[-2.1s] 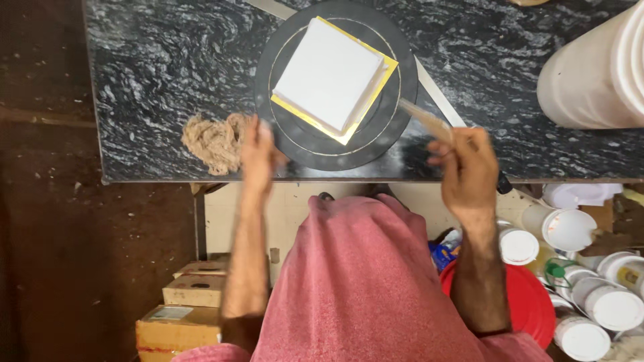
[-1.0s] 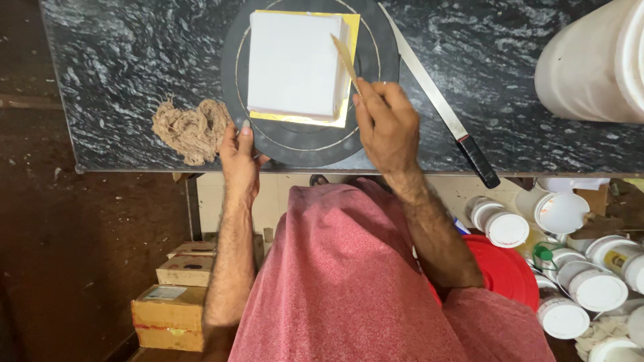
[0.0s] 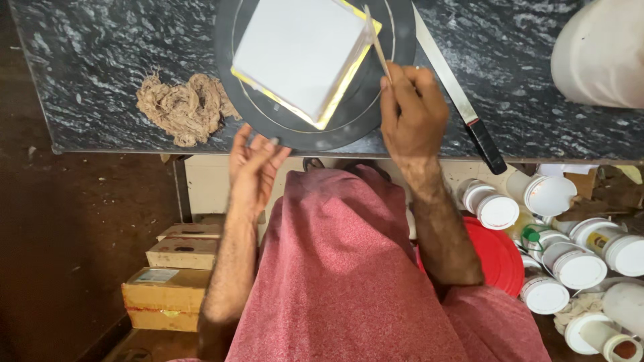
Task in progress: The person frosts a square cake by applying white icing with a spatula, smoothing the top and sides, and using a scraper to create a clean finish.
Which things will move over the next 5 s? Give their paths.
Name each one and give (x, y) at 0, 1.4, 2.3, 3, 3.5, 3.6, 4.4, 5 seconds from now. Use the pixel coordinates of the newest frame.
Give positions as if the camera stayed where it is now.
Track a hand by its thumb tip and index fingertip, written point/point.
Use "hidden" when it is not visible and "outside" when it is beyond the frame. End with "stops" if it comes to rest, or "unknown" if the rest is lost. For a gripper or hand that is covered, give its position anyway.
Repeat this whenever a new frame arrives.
round dark cake turntable: (315, 50) (317, 52) (314, 52) (310, 48) (318, 51) (317, 51) (337, 67) (337, 67)
square white cake on gold board: (302, 48) (317, 59) (317, 57) (312, 48) (316, 48) (314, 46) (328, 53) (328, 53)
cream triangular serrated scraper: (376, 44) (388, 58) (399, 71) (354, 121) (401, 59) (393, 47) outside outside
left hand: (274, 146)/(261, 123) (279, 160)/(271, 124) (298, 177)/(289, 135) (293, 166)/(284, 125) (292, 170)/(287, 131) (290, 170)/(285, 133) outside outside
right hand: (383, 81)/(386, 63) (387, 84)/(392, 67) (404, 103)/(408, 87) (368, 148)/(372, 131) (404, 85)/(407, 68) (395, 75)/(398, 58) outside outside

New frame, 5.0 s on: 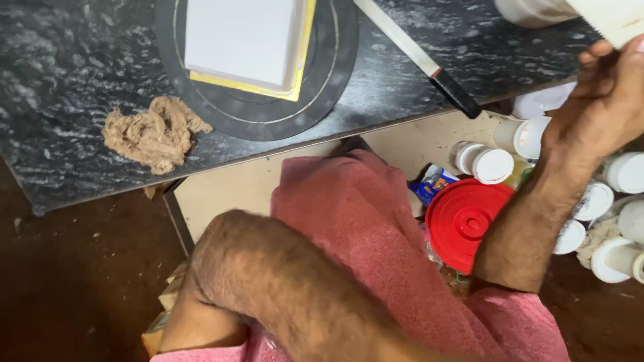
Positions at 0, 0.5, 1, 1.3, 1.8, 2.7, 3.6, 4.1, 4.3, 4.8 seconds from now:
round dark cake turntable: (257, 40) (257, 40) (248, 54) (261, 53) (226, 45) (226, 45) (226, 45) (226, 45) (226, 45) (209, 46)
square white cake on gold board: (247, 33) (247, 33) (248, 44) (257, 43) (215, 34) (215, 34) (215, 34) (215, 34) (215, 34) (200, 35)
cream triangular serrated scraper: (614, 18) outside outside stops
clear rectangular plastic scraper: hidden hidden outside (531, 72) (442, 174) (230, 179) (242, 172) (254, 177) (355, 86) (350, 56)
frayed beige cloth: (153, 134) (153, 134) (153, 134) (153, 134) (153, 134) (170, 199) (207, 179) (155, 148) (181, 127) (178, 131)
left hand: (430, 340)/(458, 324) (320, 174)/(305, 164) (268, 149)/(266, 140) (264, 143)/(264, 133) (246, 139)/(243, 139) (180, 191)/(174, 158) (229, 170)/(201, 162) (134, 141)/(116, 144) (180, 129)/(166, 120) (229, 121)/(211, 105)
right hand: (643, 46)/(631, 31) (399, 29)/outside outside (463, 84)/(470, 61) (434, 164)/(441, 135) (227, 170)/(213, 153) (235, 173)/(250, 174) (261, 177)/(266, 174) (353, 88)/(357, 79) (353, 53)/(354, 53)

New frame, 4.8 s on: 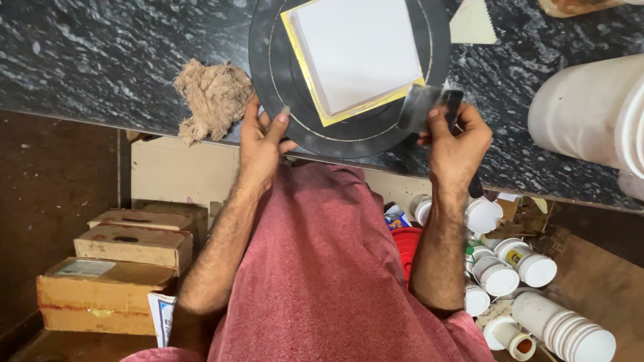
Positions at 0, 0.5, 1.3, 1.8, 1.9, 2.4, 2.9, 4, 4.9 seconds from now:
round dark cake turntable: (349, 60) (354, 60) (364, 64) (351, 60) (349, 60) (347, 52) (353, 50) (355, 61) (359, 69)
square white cake on gold board: (354, 50) (361, 53) (369, 57) (354, 53) (351, 54) (362, 51) (364, 52) (364, 64) (364, 70)
clear rectangular plastic scraper: (430, 110) (355, 156) (525, 165) (430, 103) (402, 121) (450, 121) (442, 91) (530, 144) (414, 161)
left hand: (285, 115)/(267, 90) (288, 117)/(267, 93) (311, 142)/(303, 122) (310, 140)/(299, 119) (310, 139)/(300, 117) (282, 115)/(270, 99) (292, 117)/(286, 100) (287, 120)/(282, 102) (277, 107)/(269, 94)
right hand: (435, 109)/(435, 109) (368, 150)/(372, 148) (514, 156)/(528, 153) (425, 97)/(427, 102) (398, 115)/(400, 120) (446, 120)/(454, 116) (443, 87)/(447, 86) (534, 143)/(541, 138) (422, 161)/(426, 161)

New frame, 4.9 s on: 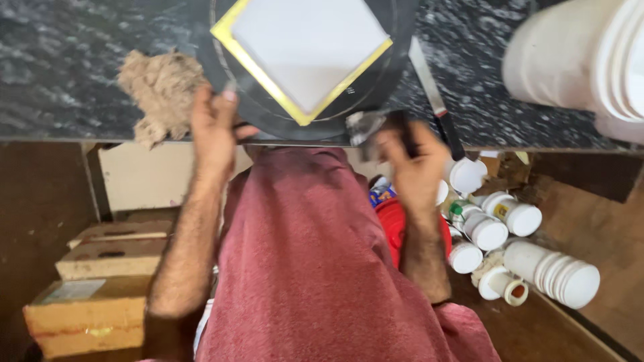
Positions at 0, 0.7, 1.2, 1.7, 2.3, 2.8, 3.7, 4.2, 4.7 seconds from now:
round dark cake turntable: (302, 36) (323, 23) (297, 25) (311, 27) (389, 20) (376, 39) stops
square white cake on gold board: (304, 36) (310, 22) (290, 26) (305, 22) (354, 11) (341, 15) stops
clear rectangular plastic scraper: (380, 134) (527, 103) (378, 61) (501, 112) outside outside stops
frayed beige cloth: (161, 93) (161, 93) (161, 93) (161, 93) (161, 93) (161, 93) (161, 93) (161, 93) (211, 100)
black-handled palette knife: (436, 99) (436, 99) (436, 99) (436, 99) (436, 99) (436, 99) (436, 99) (436, 99) (446, 129)
left hand: (227, 90)/(216, 76) (240, 101)/(242, 89) (239, 98)/(238, 89) (248, 102)/(243, 93) (251, 90)/(252, 81) (269, 109)/(292, 115) (373, 229)/(372, 219) (336, 209)/(339, 201) (223, 105)/(188, 57)
right hand: (390, 132)/(394, 131) (494, 112)/(498, 111) (384, 66)/(386, 72) (463, 122)/(477, 117) (526, 150)/(543, 117) (541, 93)/(555, 44) (372, 154)/(364, 127) (343, 124)/(329, 90) (442, 143)/(462, 122)

